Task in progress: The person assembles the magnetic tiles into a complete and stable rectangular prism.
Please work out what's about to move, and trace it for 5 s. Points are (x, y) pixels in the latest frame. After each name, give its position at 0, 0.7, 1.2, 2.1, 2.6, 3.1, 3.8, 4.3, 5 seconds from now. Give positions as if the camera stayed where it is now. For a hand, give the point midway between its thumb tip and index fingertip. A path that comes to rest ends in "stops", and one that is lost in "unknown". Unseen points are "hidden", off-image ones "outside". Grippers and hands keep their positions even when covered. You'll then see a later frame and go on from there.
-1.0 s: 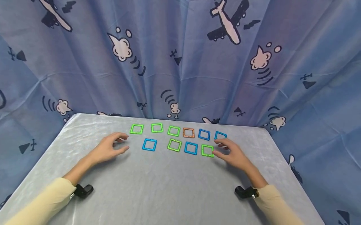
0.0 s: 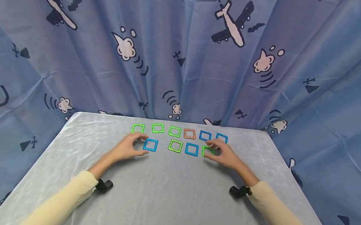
left hand: (154, 145) (167, 143) (175, 144) (179, 145) (179, 145) (177, 144) (177, 145) (176, 146) (159, 141)
right hand: (211, 149) (204, 148) (202, 149) (200, 151) (201, 151) (198, 150) (195, 149) stops

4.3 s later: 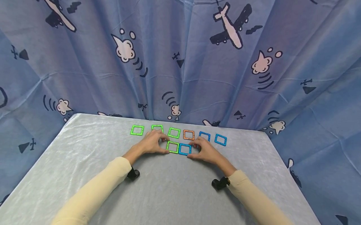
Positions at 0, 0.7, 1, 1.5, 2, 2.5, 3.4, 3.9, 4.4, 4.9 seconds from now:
left hand: (176, 147) (158, 143) (150, 145) (145, 147) (150, 146) (153, 145) (153, 145) (152, 144) (153, 143) (156, 142)

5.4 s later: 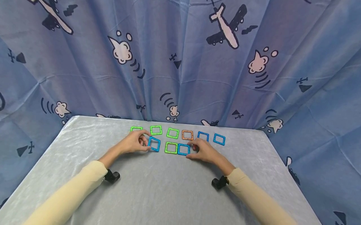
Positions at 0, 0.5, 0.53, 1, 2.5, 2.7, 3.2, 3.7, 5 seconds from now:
blue square magnetic tile: (154, 144) (156, 145) (156, 145) (159, 146) (162, 145) stops
left hand: (158, 142) (160, 144) (160, 144) (163, 144) (169, 142) stops
right hand: (192, 151) (192, 151) (192, 151) (191, 151) (192, 150) (192, 151) (191, 151) (191, 151) (212, 145)

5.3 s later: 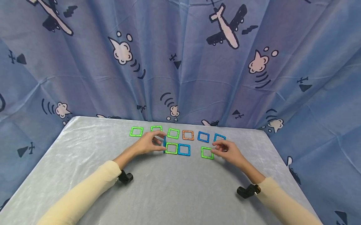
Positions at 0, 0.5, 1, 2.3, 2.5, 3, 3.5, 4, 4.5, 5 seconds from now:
green square magnetic tile: (208, 153) (208, 153) (208, 153) (209, 153) (209, 152) (205, 151) (200, 152) (196, 152) (189, 152) (183, 151)
right hand: (217, 148) (219, 158) (216, 158) (216, 157) (216, 156) (214, 153) (210, 152) (207, 151) (199, 150) (193, 149)

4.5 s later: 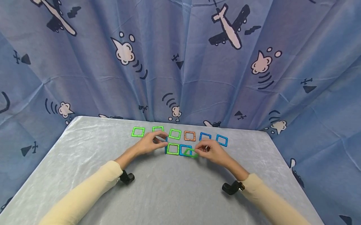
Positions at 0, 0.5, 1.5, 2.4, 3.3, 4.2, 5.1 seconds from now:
green square magnetic tile: (191, 153) (184, 152) (174, 152) stops
right hand: (201, 151) (194, 150) (182, 149) (181, 148) (184, 150) (183, 150) (187, 148)

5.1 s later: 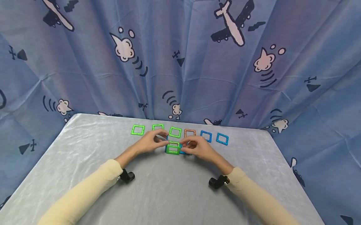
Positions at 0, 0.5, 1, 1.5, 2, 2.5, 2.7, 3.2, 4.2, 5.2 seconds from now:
blue square magnetic tile: (222, 139) (222, 139) (222, 139) (222, 139) (222, 139) (223, 139) (222, 139) (223, 140) (225, 143) (207, 148)
right hand: (187, 147) (204, 146) (212, 148) (226, 143) (231, 142) (229, 143) (229, 144) (229, 145) (235, 141) (217, 144)

